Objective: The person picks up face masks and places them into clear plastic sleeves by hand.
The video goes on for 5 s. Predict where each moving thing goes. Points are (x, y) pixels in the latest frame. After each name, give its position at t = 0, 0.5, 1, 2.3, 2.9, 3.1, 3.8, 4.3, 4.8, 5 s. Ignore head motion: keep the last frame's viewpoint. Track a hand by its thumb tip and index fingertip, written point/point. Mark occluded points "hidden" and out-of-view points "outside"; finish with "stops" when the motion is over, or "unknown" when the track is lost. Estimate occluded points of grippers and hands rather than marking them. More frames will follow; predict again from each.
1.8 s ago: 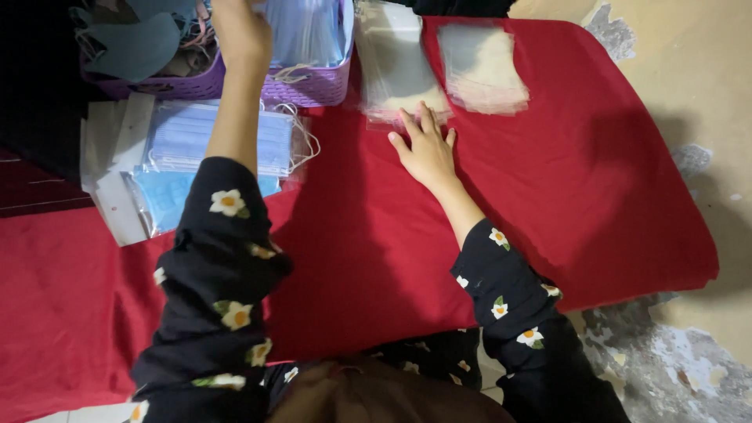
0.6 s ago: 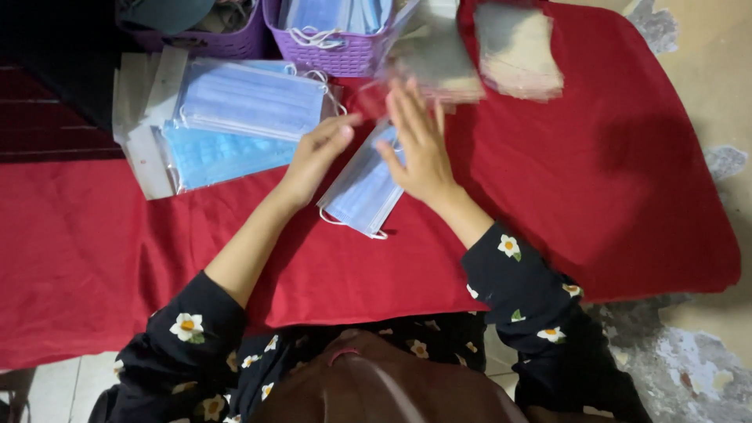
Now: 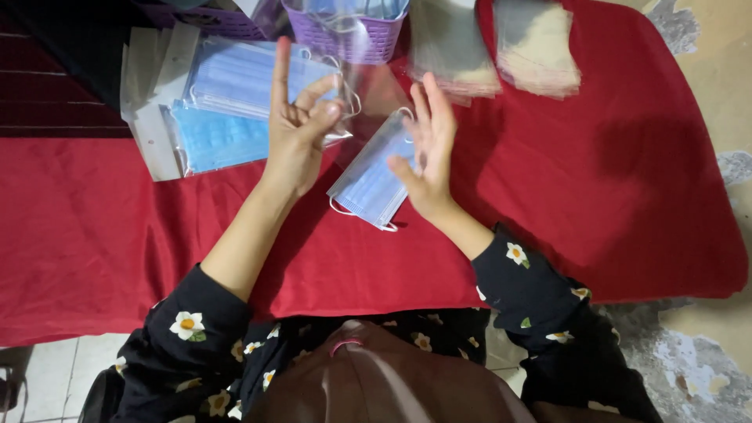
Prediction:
lavender-blue face mask: (378, 173) (378, 173) (381, 169) (417, 137) (407, 125) (401, 127) (381, 153) (380, 151) (375, 158) (374, 162)
clear plastic sleeve with white header: (343, 73) (341, 94) (333, 105) (326, 102) (305, 93) (300, 93) (304, 94) (300, 84) (314, 84) (316, 81)
left hand: (337, 111)/(281, 45) (354, 115)/(298, 49) (345, 107)/(287, 53) (329, 98)/(271, 52) (298, 83)/(237, 49) (286, 79)/(234, 50) (303, 86)/(249, 49) (293, 82)/(238, 47) (313, 88)/(248, 44) (320, 93)/(248, 43)
right hand: (393, 158)/(434, 90) (389, 133)/(392, 127) (413, 131)/(419, 130) (446, 103)/(460, 112) (410, 121)/(414, 96) (405, 126)/(407, 103) (389, 144)/(376, 128) (391, 139)/(382, 121) (384, 148)/(374, 135) (384, 147)/(369, 138)

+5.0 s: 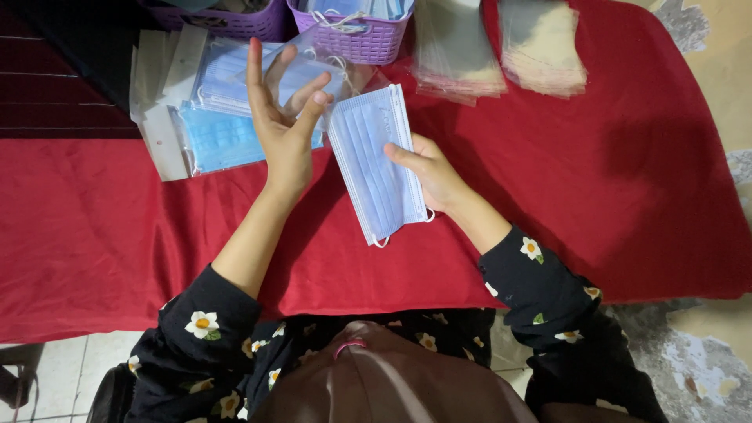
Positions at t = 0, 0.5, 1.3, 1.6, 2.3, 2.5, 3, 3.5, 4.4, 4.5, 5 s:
lavender-blue face mask: (377, 162) (373, 176) (361, 141) (332, 112) (305, 91) (307, 93) (307, 93) (309, 94) (325, 103) stops
clear plastic sleeve with white header: (320, 82) (330, 85) (330, 92) (296, 80) (269, 72) (270, 73) (272, 74) (271, 75) (287, 82) stops
left hand: (323, 94)/(252, 44) (345, 109)/(280, 46) (337, 99)/(299, 47) (288, 78)/(225, 42) (243, 71)/(173, 57) (248, 72)/(178, 57) (253, 73)/(182, 53) (251, 74)/(184, 55) (272, 80)/(208, 55) stops
right hand: (387, 147)/(373, 138) (384, 148)/(363, 151) (389, 143)/(369, 142) (393, 140)/(373, 133) (401, 131)/(404, 115) (397, 134)/(402, 122) (400, 138)/(399, 120) (406, 129)/(406, 113) (394, 140)/(390, 133) (395, 140)/(389, 138) (388, 141)/(375, 130)

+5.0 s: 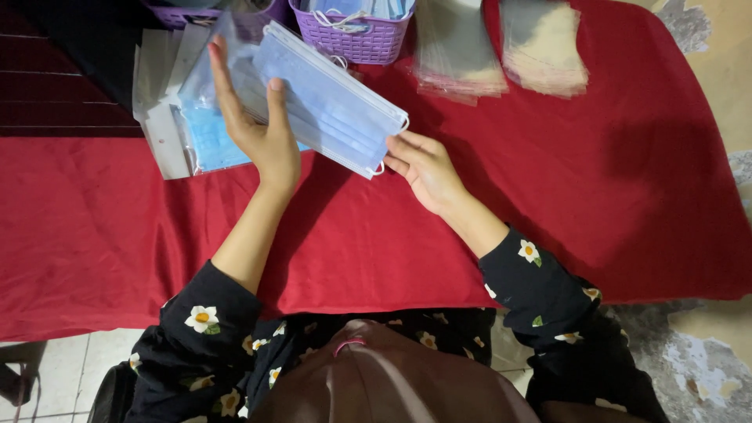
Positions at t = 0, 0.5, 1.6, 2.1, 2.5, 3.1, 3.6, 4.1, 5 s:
lavender-blue face mask: (325, 100) (334, 99) (335, 79) (343, 84) (302, 83) (276, 75) (281, 71) stops
clear plastic sleeve with white header: (288, 78) (311, 77) (323, 67) (325, 76) (288, 78) (264, 74) (270, 69) stops
lavender-blue face mask: hidden hidden hidden hidden hidden hidden outside outside (396, 163)
clear plastic sleeve with white header: hidden hidden hidden hidden hidden (457, 31) (457, 31) (457, 31) (456, 52)
left hand: (275, 76)/(208, 50) (315, 95)/(254, 61) (381, 142)/(348, 95) (397, 156)/(393, 116) (348, 140)/(330, 82) (349, 58)/(340, 57) outside/(327, 2) outside (387, 159)/(387, 144)
right hand: (389, 140)/(376, 130) (388, 143)/(390, 132) (398, 136)/(400, 133) (407, 127)/(404, 130) (404, 127)/(398, 116) (452, 96)/(459, 67) (444, 101)/(454, 78) (440, 100)/(455, 80) (441, 93)/(466, 55)

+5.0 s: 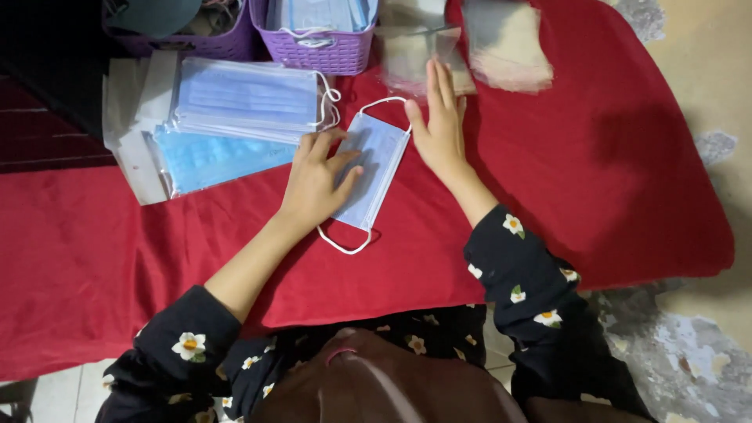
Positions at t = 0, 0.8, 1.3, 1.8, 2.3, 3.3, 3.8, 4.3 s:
lavender-blue face mask: (368, 172) (353, 172) (353, 172) (353, 172) (354, 168) (362, 154) (353, 171) (348, 189)
clear plastic sleeve with white header: (419, 59) (346, 142) (341, 148) (312, 113) (260, 115) (257, 112) (260, 112) (272, 113)
left hand: (360, 168)/(359, 154) (328, 139)/(322, 133) (308, 130)/(332, 114) (303, 125)/(283, 118) (286, 118)/(274, 112) (293, 118)/(266, 141) (299, 121)/(279, 94) (302, 125)/(300, 97)
right hand: (409, 99)/(430, 61) (358, 153)/(357, 149) (354, 165)/(352, 174) (388, 124)/(392, 101) (396, 142)/(411, 138) (379, 127)/(375, 106) (367, 140)/(360, 127) (357, 154)/(349, 155)

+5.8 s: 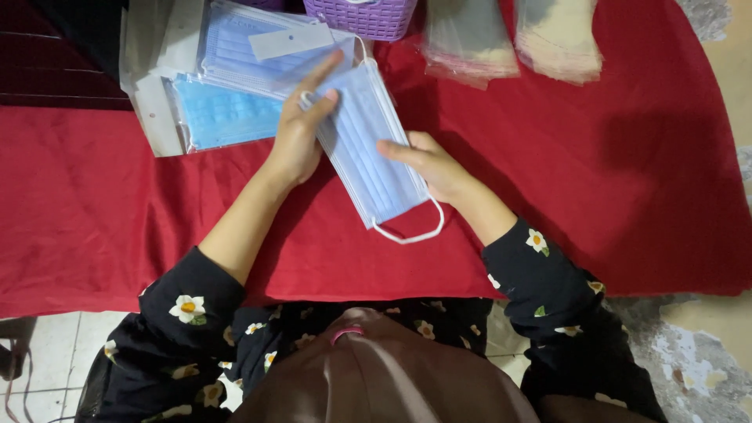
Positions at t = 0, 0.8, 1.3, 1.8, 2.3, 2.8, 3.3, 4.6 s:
lavender-blue face mask: (368, 145) (355, 107) (297, 70) (317, 77) (333, 84) (336, 82) (331, 87) (249, 53)
clear plastic sleeve with white header: (329, 94) (341, 74) (274, 56) (298, 60) (316, 67) (322, 68) (308, 75) (237, 58)
left hand: (338, 91)/(340, 55) (365, 107)/(363, 89) (283, 66)/(278, 48) (311, 80)/(311, 62) (349, 96)/(340, 77) (378, 123)/(377, 110) (404, 151)/(399, 158) (299, 77)/(312, 79)
right hand: (379, 144)/(366, 141) (379, 132)/(379, 144) (391, 134)/(384, 118) (384, 141)/(388, 123) (383, 134)/(388, 120) (388, 126)/(392, 121) (391, 117)/(392, 113) (403, 122)/(396, 105)

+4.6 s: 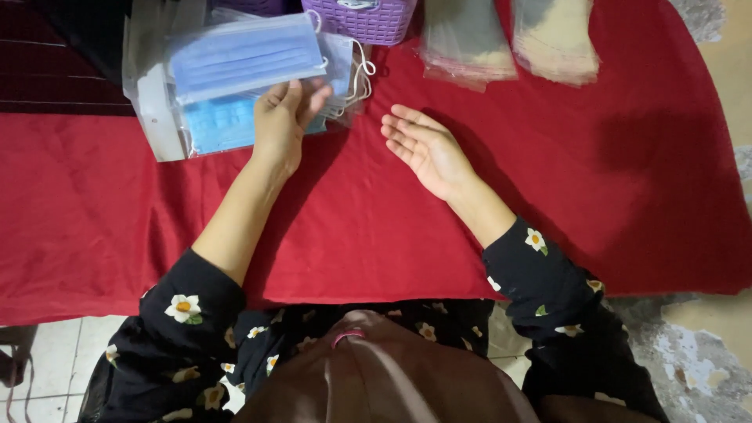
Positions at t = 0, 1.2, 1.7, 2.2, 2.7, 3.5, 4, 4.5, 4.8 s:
lavender-blue face mask: (247, 59) (248, 75) stops
clear plastic sleeve with white header: (235, 63) (236, 81) stops
turquoise face mask: hidden hidden hidden hidden outside (402, 164) (393, 167) stops
clear plastic sleeve with white header: hidden (469, 8) (469, 8) (469, 8) (467, 17) (462, 37) (381, 89) (378, 121) (397, 105)
left hand: (296, 82)/(310, 83) outside outside outside outside (380, 131)/(379, 117) (352, 93)/(350, 99) (383, 128)/(378, 110) (400, 158)/(406, 151)
right hand: (400, 126)/(393, 108) (437, 98)/(448, 71) (438, 97)/(447, 71) (438, 95)/(447, 71) (437, 98)/(442, 70) (440, 90)/(478, 42) (386, 135)/(374, 120) (387, 131)/(387, 102) (426, 112)/(409, 84)

